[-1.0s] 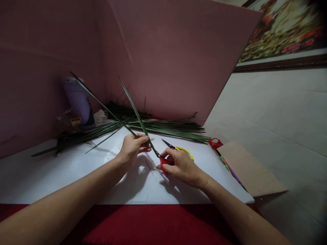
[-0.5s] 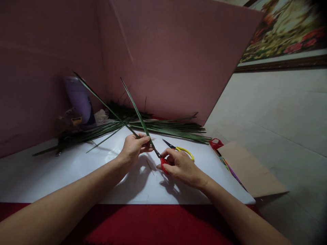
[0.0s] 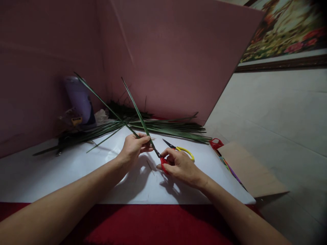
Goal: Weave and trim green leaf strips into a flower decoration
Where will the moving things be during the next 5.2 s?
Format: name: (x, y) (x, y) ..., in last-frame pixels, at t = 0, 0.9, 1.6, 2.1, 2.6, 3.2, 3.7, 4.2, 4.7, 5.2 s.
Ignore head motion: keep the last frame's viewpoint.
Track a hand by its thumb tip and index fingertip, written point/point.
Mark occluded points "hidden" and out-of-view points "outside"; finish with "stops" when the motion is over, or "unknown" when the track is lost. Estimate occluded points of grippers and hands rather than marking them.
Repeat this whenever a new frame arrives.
right hand: (162, 164)/(162, 161) (161, 167)/(161, 164) (158, 166)/(159, 164) (158, 167)/(159, 164) (158, 166)/(158, 164) (155, 168)/(159, 164) (154, 167)/(158, 164) (155, 166)/(158, 164) (155, 169)/(159, 164) (158, 169)/(161, 161)

